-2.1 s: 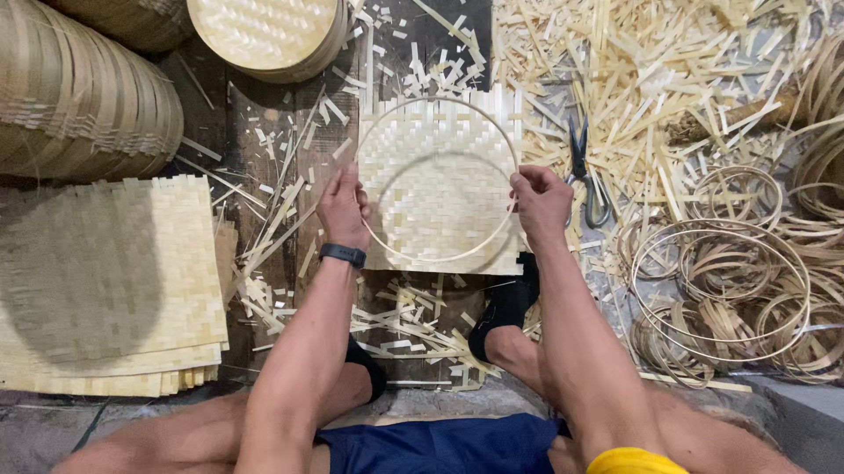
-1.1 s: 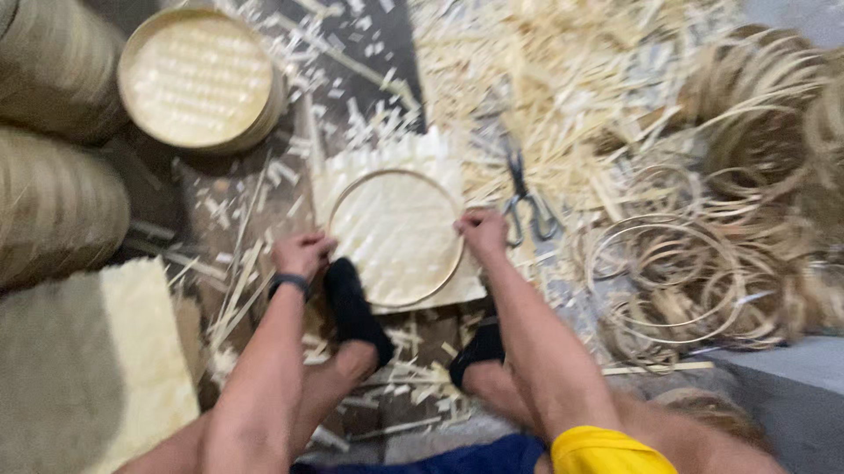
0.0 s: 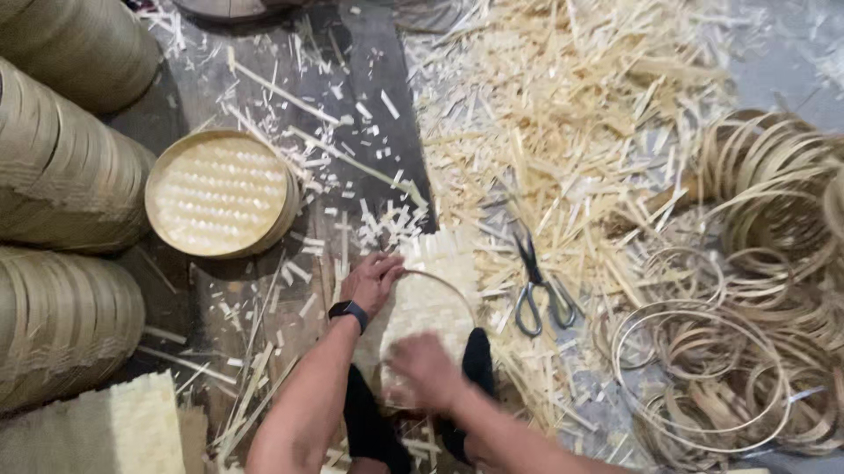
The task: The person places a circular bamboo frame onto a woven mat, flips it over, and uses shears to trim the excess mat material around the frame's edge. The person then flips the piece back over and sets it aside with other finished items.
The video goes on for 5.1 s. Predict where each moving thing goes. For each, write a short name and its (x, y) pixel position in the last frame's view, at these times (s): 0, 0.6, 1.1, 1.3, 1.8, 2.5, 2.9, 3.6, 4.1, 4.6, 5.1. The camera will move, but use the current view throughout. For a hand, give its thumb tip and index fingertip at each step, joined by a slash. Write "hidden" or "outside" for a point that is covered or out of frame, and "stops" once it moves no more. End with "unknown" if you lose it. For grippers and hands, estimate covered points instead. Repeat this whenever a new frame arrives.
thin bamboo hoop: (414, 334) (403, 329) (399, 345) (426, 335) (404, 352) (420, 347) (417, 344) (423, 350) (430, 355) (423, 361) (419, 361)
woven bamboo mat: (422, 323) (404, 330) (398, 344) (427, 329) (409, 342) (424, 346) (421, 343) (424, 350) (429, 356) (422, 362) (416, 362)
round wooden mold with block handle: hidden hidden hidden hidden (405, 351) (421, 346) (418, 342) (424, 349) (431, 356) (424, 361) (419, 361)
large metal shears: (537, 283) (537, 283) (537, 283) (537, 283) (536, 300) (521, 345) (510, 334) (497, 315) (491, 318) (488, 320) (487, 311)
left hand: (398, 269)/(400, 261) (395, 258)/(388, 268) (409, 307)/(384, 269) (400, 349)/(396, 340) (428, 371)/(369, 337) (456, 373)/(429, 309) (455, 343)/(407, 305) (459, 368)/(429, 312) (447, 400)/(453, 331) (467, 368)/(429, 318) (452, 395)/(442, 329)
right hand: (388, 379)/(387, 344) (428, 256)/(432, 269) (505, 278)/(494, 265) (602, 292)/(616, 294) (533, 332)/(549, 318) (514, 359)/(526, 348) (504, 343)/(524, 338) (504, 324)/(522, 315) (513, 327)/(516, 309) (499, 321)/(513, 311) (500, 319)/(511, 309)

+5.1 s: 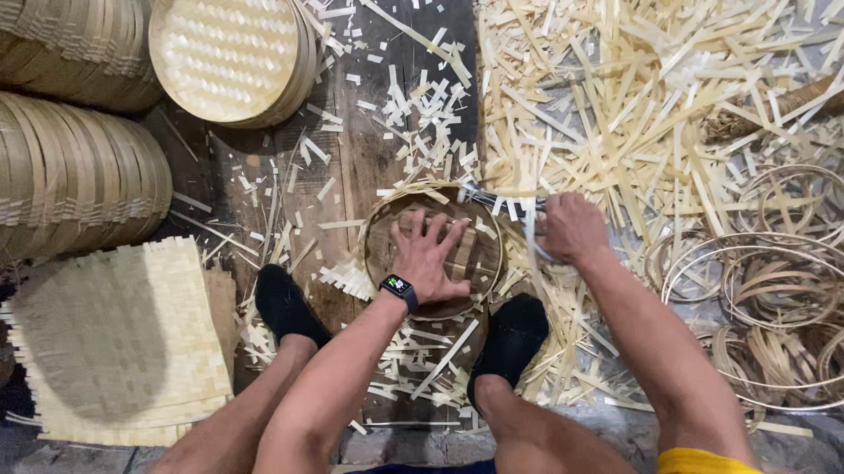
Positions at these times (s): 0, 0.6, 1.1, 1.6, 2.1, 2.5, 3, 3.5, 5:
thin bamboo hoop: (434, 252) (435, 246) (429, 250) (431, 251) (429, 255) (428, 260) (428, 264) (437, 263) (436, 270)
round wooden mold with block handle: (434, 252) (435, 246) (429, 250) (431, 250) (429, 255) (428, 260) (427, 264) (438, 266) (435, 272)
large metal shears: (522, 207) (511, 204) (512, 203) (515, 212) (501, 215) (493, 216) (501, 211) (612, 286) (583, 190)
left hand: (464, 290)/(463, 221) (477, 246)/(421, 202) (465, 290)/(455, 217) (477, 250)/(414, 204) (476, 280)/(446, 208) (460, 305)/(466, 231) (437, 320)/(477, 258) (442, 211)/(428, 188) (381, 243)/(376, 239)
right hand: (537, 217)/(554, 206) (519, 218)/(546, 204) (528, 219)/(543, 207) (526, 225)/(537, 201) (525, 218)/(543, 206) (507, 222)/(511, 202) (518, 222)/(532, 215) (586, 290)/(600, 292) (498, 274)/(499, 273)

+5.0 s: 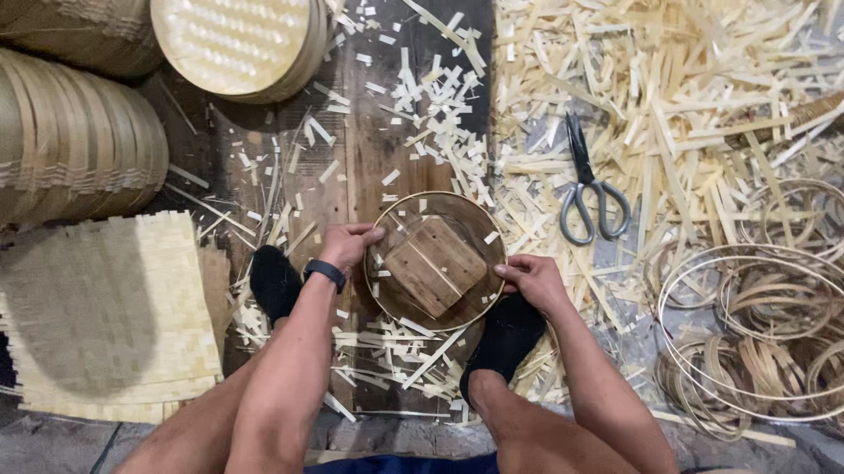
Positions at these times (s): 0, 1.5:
thin bamboo hoop: (435, 262) (476, 213)
round wooden mold with block handle: (434, 263) (488, 224)
left hand: (381, 233)/(376, 228) (440, 241)/(431, 202)
right hand: (497, 268)/(498, 267) (457, 263)/(524, 203)

